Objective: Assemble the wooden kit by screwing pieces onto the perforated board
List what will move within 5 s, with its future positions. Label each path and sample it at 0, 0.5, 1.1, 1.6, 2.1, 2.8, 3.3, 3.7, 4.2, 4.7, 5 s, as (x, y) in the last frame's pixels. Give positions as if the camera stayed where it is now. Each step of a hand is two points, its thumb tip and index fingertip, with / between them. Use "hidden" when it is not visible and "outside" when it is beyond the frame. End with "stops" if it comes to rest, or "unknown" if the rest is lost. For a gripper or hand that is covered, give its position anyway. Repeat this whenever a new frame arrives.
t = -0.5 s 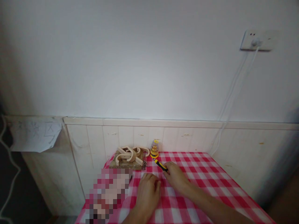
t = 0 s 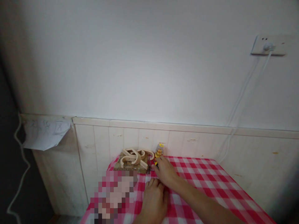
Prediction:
yellow and black screwdriver: (157, 165) (162, 169) stops
curved wooden leg piece: (140, 155) (137, 154) (166, 161) (169, 197) (160, 187) (157, 188) (157, 187) (157, 189) (152, 183) (154, 181) (154, 181)
curved wooden leg piece: (128, 153) (128, 153) (128, 153) (128, 153) (128, 153) (141, 154) (157, 175) (161, 183) (154, 182) stops
left hand: (164, 191)/(167, 187) (165, 189)/(168, 182) (166, 183)/(168, 187) (167, 177)/(171, 185) (158, 174)/(156, 173) (157, 175)/(153, 176) (156, 174)/(153, 173) (160, 172)/(155, 171) (164, 175)/(158, 172) (164, 179)/(158, 169) (165, 178)/(159, 170)
right hand: (154, 165)/(153, 163) (137, 150)/(139, 150) (174, 154)/(170, 156) (165, 168)/(167, 172) (151, 155)/(152, 158) (146, 159)/(148, 160) (165, 185)/(167, 190) (166, 193)/(170, 197) (164, 199)/(167, 201) (138, 156)/(138, 152) (140, 153)/(140, 152)

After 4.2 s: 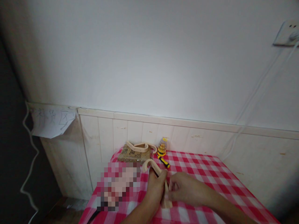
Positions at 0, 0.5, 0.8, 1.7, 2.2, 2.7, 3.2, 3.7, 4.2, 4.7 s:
curved wooden leg piece: (156, 175) (157, 173) (157, 173) (167, 179) (166, 176) (166, 187) (164, 180) (163, 179) (163, 185) (163, 189)
curved wooden leg piece: (160, 174) (161, 171) (159, 172) (188, 186) (190, 182) (178, 191) (163, 178) (159, 175) (170, 186) (187, 196)
curved wooden leg piece: (137, 149) (138, 148) (138, 147) (199, 198) (186, 191) (178, 192) (168, 181) (166, 179) (172, 187) (178, 193)
curved wooden leg piece: (151, 146) (151, 146) (151, 146) (151, 146) (151, 146) (151, 146) (139, 144) (138, 139) (171, 150) (178, 183)
left hand: (167, 168)/(161, 165) (168, 172)/(161, 162) (168, 171)/(162, 163) (180, 180)/(176, 173) (179, 177)/(176, 170) (182, 189)/(176, 175) (180, 186)/(176, 173) (178, 186)/(177, 174) (174, 175)/(172, 176) (172, 174)/(170, 175)
right hand: (167, 190)/(171, 193) (141, 149)/(142, 145) (143, 146)/(144, 145) (184, 173)/(189, 171) (174, 163)/(173, 166) (163, 166)/(163, 170) (143, 146)/(143, 142) (140, 143)/(140, 139) (180, 154)/(172, 147) (174, 196)/(167, 182)

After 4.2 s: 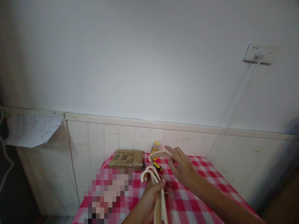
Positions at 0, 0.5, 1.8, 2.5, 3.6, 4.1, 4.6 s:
brown wrapped board with printed characters: (127, 159) (127, 159) (125, 156) (200, 175) (193, 221) stops
smartphone with black strap: (111, 193) (111, 193) (111, 193) (111, 193) (111, 193) (111, 193) (117, 187)
curved wooden leg piece: (155, 189) (153, 193) (156, 186) (151, 188) (146, 201) (149, 209) (143, 211)
curved wooden leg piece: (158, 189) (157, 193) (159, 186) (155, 188) (151, 204) (153, 212) (148, 214)
curved wooden leg piece: (162, 190) (160, 194) (162, 185) (158, 189) (156, 208) (159, 215) (157, 213)
curved wooden leg piece: (161, 154) (164, 185) (163, 185) (164, 188) (167, 192) (166, 196) (166, 196)
left hand: (165, 178)/(164, 179) (164, 177)/(162, 178) (164, 182)/(163, 178) (167, 175)/(162, 175) (171, 201)/(171, 199) (161, 207)/(163, 201) (115, 200)/(107, 176)
right hand: (170, 156)/(163, 150) (165, 199)/(158, 186) (132, 145)/(132, 146) (209, 166)/(202, 168) (206, 205)/(204, 201) (174, 205)/(173, 189) (177, 203)/(177, 186)

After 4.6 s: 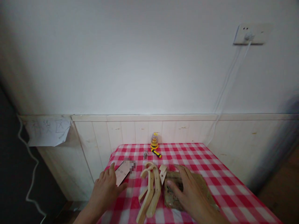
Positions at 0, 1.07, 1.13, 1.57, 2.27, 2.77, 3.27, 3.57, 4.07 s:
yellow screwdriver bit case with clear cover: (155, 141) (155, 141) (155, 141) (155, 141) (155, 141) (155, 141) (157, 141) (178, 151) (183, 150)
smartphone with black strap: (122, 172) (127, 151) (127, 150) (126, 150) (124, 154) stops
curved wooden leg piece: (146, 190) (146, 190) (146, 190) (146, 190) (146, 190) (150, 183) (152, 181) (150, 181) (141, 180)
curved wooden leg piece: (150, 192) (150, 192) (150, 192) (150, 192) (150, 192) (153, 183) (155, 181) (153, 180) (144, 180)
curved wooden leg piece: (156, 190) (156, 190) (156, 190) (156, 190) (156, 190) (157, 184) (158, 181) (156, 180) (147, 178)
curved wooden leg piece: (163, 174) (163, 174) (163, 174) (163, 174) (163, 174) (162, 175) (163, 173) (161, 172) (145, 160)
left hand: (122, 181)/(114, 164) (126, 156)/(121, 150) (127, 156)/(121, 150) (126, 156)/(121, 149) (146, 170)/(142, 166) (159, 205)/(151, 186) (151, 196)/(150, 189) (151, 193)/(151, 188) (148, 171)/(149, 173)
right hand: (171, 179)/(172, 167) (187, 185)/(187, 171) (188, 185)/(187, 171) (191, 192)/(188, 176) (205, 186)/(203, 175) (165, 153)/(166, 149) (155, 141)/(157, 140) (175, 152)/(177, 150) (169, 154)/(166, 149)

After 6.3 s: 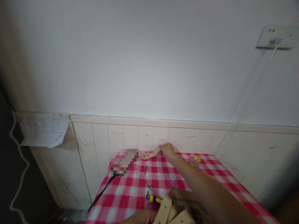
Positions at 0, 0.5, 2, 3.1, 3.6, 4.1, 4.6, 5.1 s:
curved wooden leg piece: hidden (153, 197) (151, 196) (150, 194) (149, 193) (144, 197) (155, 205) (158, 206)
curved wooden leg piece: hidden (160, 199) (147, 194) (146, 195) (146, 194) (152, 199) (156, 157) (153, 160)
curved wooden leg piece: hidden (167, 195) (152, 156) (151, 154) (151, 154) (154, 154) stops
curved wooden leg piece: (148, 160) (153, 151) stops

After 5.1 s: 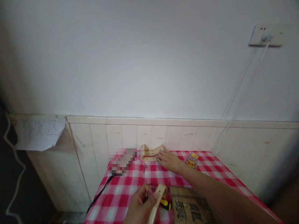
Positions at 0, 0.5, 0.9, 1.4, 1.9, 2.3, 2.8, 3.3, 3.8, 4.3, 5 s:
curved wooden leg piece: (156, 203) (157, 203) (156, 202) (152, 193) (156, 161) (151, 159) (151, 162) stops
left hand: (157, 191)/(151, 199) (156, 190)/(151, 199) (157, 191)/(151, 198) (149, 184)/(151, 183) (146, 184)/(148, 178) (150, 175)/(154, 167) (142, 164)/(141, 161) (141, 159)/(139, 157) stops
right hand: (159, 158)/(158, 159) (158, 157)/(157, 157) (159, 156)/(156, 156) (160, 203)/(160, 202) (173, 165)/(166, 163) (162, 158)/(160, 157) (164, 160)/(158, 157) (166, 160)/(163, 147) (164, 160)/(162, 148) (164, 159)/(162, 149) (163, 158)/(158, 150)

